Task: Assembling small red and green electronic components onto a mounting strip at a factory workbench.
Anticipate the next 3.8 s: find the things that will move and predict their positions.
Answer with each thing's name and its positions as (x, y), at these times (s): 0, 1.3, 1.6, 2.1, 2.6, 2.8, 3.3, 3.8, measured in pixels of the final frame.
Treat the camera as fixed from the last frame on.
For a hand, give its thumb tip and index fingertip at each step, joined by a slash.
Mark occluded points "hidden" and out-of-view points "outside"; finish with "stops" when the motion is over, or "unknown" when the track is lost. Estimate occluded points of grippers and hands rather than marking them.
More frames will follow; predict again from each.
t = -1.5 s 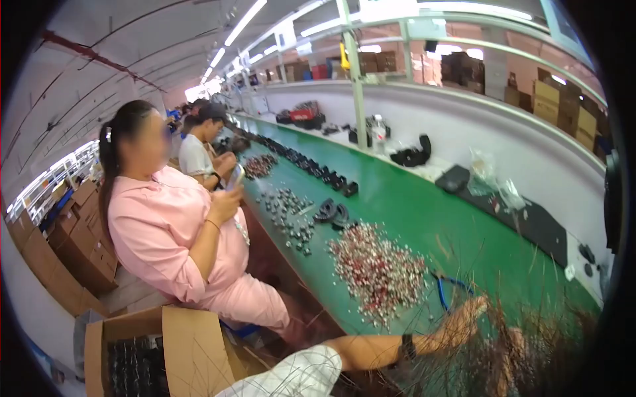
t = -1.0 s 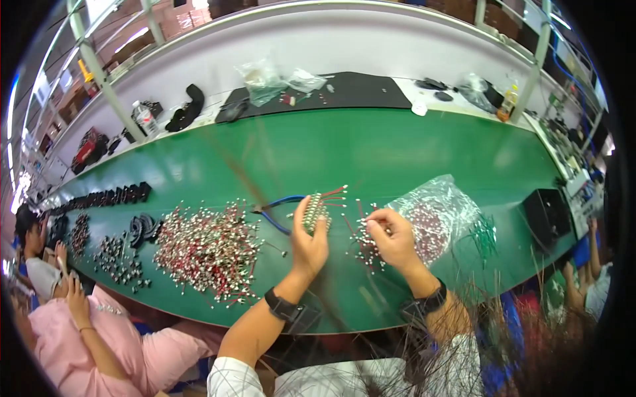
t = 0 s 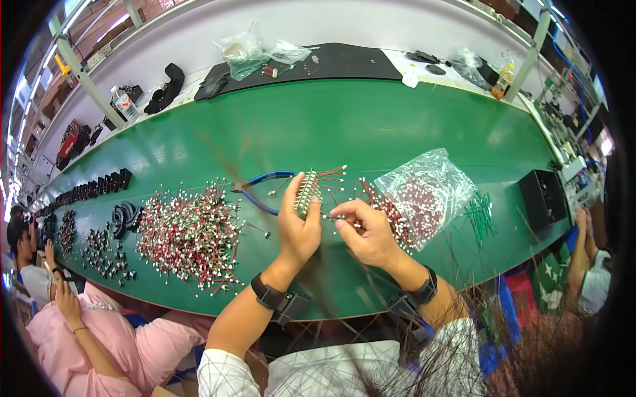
green circuit board strip with white connectors: (307, 194) (327, 206) (329, 209) (331, 208) (324, 204) (325, 204) (331, 208) (334, 211)
short red wire with white plugs: (335, 217) (341, 213) (340, 211) (340, 211) (339, 211) (340, 211) (353, 217) (353, 219)
left hand: (315, 199)/(301, 176) (332, 212)/(324, 184) (335, 215)/(327, 185) (333, 212)/(330, 183) (330, 210)/(322, 182) (331, 210)/(323, 182) (336, 213)/(329, 185) (340, 217)/(335, 191)
right hand: (339, 223)/(334, 213) (345, 212)/(346, 209) (344, 212)/(344, 208) (343, 213)/(343, 210) (340, 211)/(334, 209) (341, 211)/(335, 209) (346, 212)/(348, 207) (346, 213)/(348, 209)

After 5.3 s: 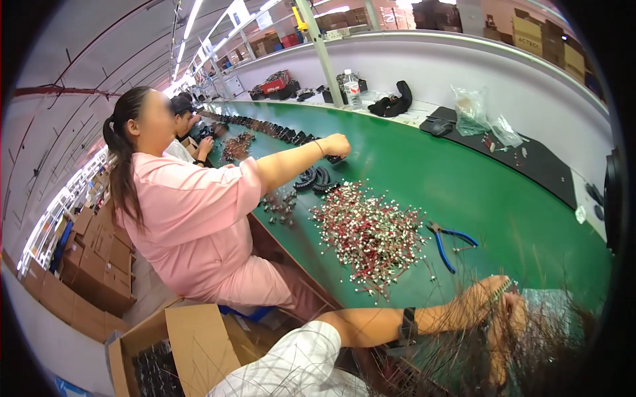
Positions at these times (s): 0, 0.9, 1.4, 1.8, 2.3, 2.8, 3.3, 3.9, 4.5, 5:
green circuit board strip with white connectors: (500, 292) (484, 266) (488, 266) (487, 264) (482, 279) (485, 290) (488, 292) (489, 294) (500, 296) (497, 293)
left hand: (488, 305)/(505, 278) (484, 274)/(490, 250) (484, 276)/(491, 253) (482, 274)/(489, 252) (483, 286)/(492, 265) (483, 296)/(496, 275) (484, 296)/(500, 274) (485, 299)/(501, 276) (493, 306)/(506, 279) (488, 304)/(502, 274)
right hand: (504, 296)/(505, 297) (501, 299)/(499, 288) (503, 298)/(499, 293) (503, 295)/(502, 284) (491, 298)/(494, 297) (489, 302)/(493, 300) (493, 299)/(494, 299) (492, 302)/(492, 303) (501, 305)/(501, 302) (501, 299)/(500, 303)

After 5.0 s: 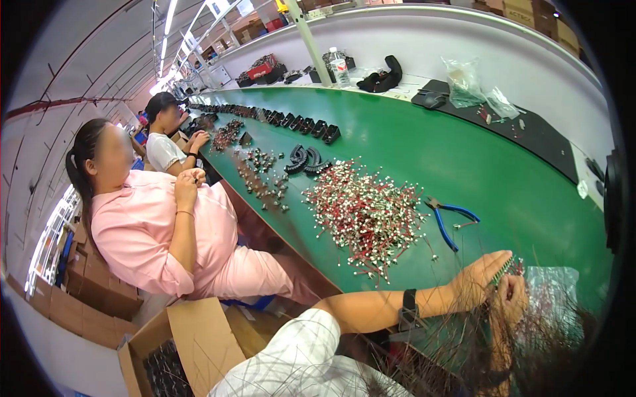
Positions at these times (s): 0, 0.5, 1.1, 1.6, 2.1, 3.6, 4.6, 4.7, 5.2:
green circuit board strip with white connectors: (502, 271) (504, 274) (504, 272) (504, 272) (504, 276) (491, 244) (492, 245) (492, 244) (498, 248)
left hand: (493, 283)/(506, 251) (491, 285)/(509, 254) (493, 281)/(510, 252) (490, 282)/(510, 253) (488, 283)/(511, 257) (487, 253)/(495, 225) (487, 255)/(494, 226) (486, 255)/(495, 226) (492, 256)/(500, 228)

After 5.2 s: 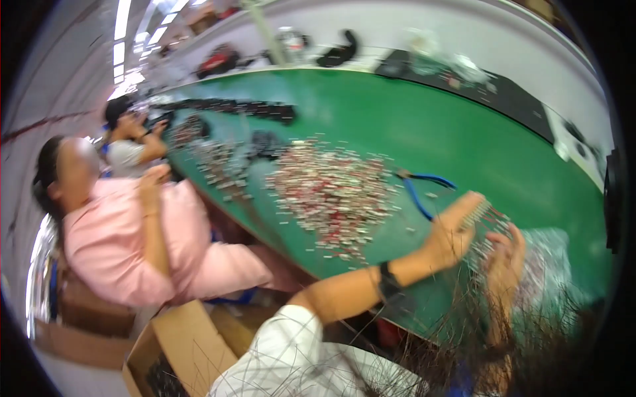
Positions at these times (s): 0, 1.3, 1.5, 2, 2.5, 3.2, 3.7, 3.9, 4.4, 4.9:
green circuit board strip with white connectors: (475, 214) (474, 235) (474, 235) (476, 236) (478, 237) (458, 201) stops
left hand: (470, 223)/(475, 193) (470, 244)/(481, 216) (470, 246)/(482, 217) (470, 246)/(483, 218) (464, 245)/(486, 220) (459, 209)/(456, 183) stops
right hand: (501, 243)/(505, 225) (480, 246)/(483, 244) (478, 247)/(482, 245) (477, 249)/(482, 249) (477, 249)/(482, 251) (469, 266)/(484, 232) (478, 262)/(483, 249) (479, 254)/(482, 250) (489, 241)/(492, 242) (510, 226)/(508, 227)

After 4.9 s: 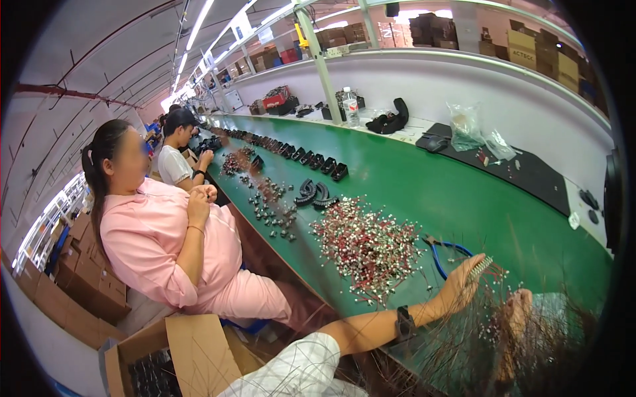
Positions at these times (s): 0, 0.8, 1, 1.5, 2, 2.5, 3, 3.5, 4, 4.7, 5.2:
green circuit board strip with white connectors: (480, 268) (472, 270) (473, 272) (478, 280) (483, 289) (486, 296) stops
short red wire with white plugs: hidden (501, 300) (499, 301) (484, 309) (489, 308) (488, 312) stops
left hand: (477, 276)/(481, 253) (475, 279)/(477, 256) (474, 280)/(478, 256) (477, 287)/(483, 264) (480, 299)/(490, 274) (481, 305)/(494, 280) stops
right hand: (518, 292)/(517, 292) (498, 303)/(498, 297) (496, 302)/(495, 300) (482, 312)/(484, 307) (487, 308)/(490, 305) (485, 308)/(488, 308) (485, 310)/(488, 312) (485, 311)/(487, 315) (485, 311)/(487, 315) (484, 310)/(488, 311) (485, 309)/(489, 308)

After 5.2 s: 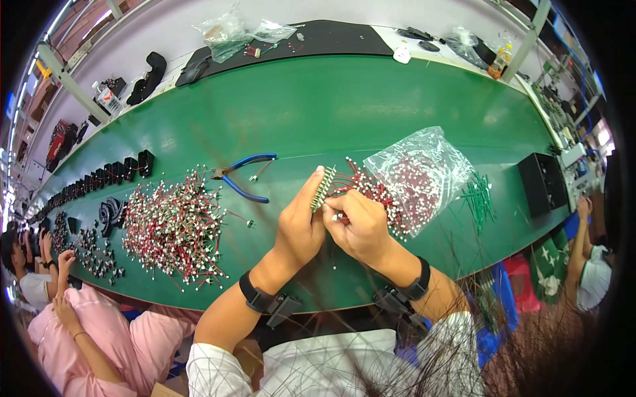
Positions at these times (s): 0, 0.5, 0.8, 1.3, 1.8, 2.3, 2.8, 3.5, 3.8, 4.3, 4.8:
green circuit board strip with white connectors: (323, 189) (324, 187) (293, 175) (292, 175) (318, 187) (318, 187) (320, 188) (321, 188) (322, 188) (321, 186) (299, 179)
left hand: (321, 204)/(319, 170) (316, 203)/(321, 170) (295, 186)/(290, 158) (294, 188)/(285, 158) (315, 204)/(311, 168) (318, 201)/(314, 167) (322, 203)/(316, 167) (323, 204)/(317, 168) (323, 203)/(318, 168) (319, 204)/(315, 170) (302, 192)/(298, 164)
right hand: (328, 205)/(332, 204) (328, 204)/(334, 203) (332, 201)/(337, 189) (327, 210)/(328, 205) (321, 208)/(327, 203) (323, 207)/(325, 203) (325, 208)/(328, 203) (326, 207)/(331, 205) (326, 206)/(331, 205) (325, 204)/(330, 205) (325, 202)/(328, 194)

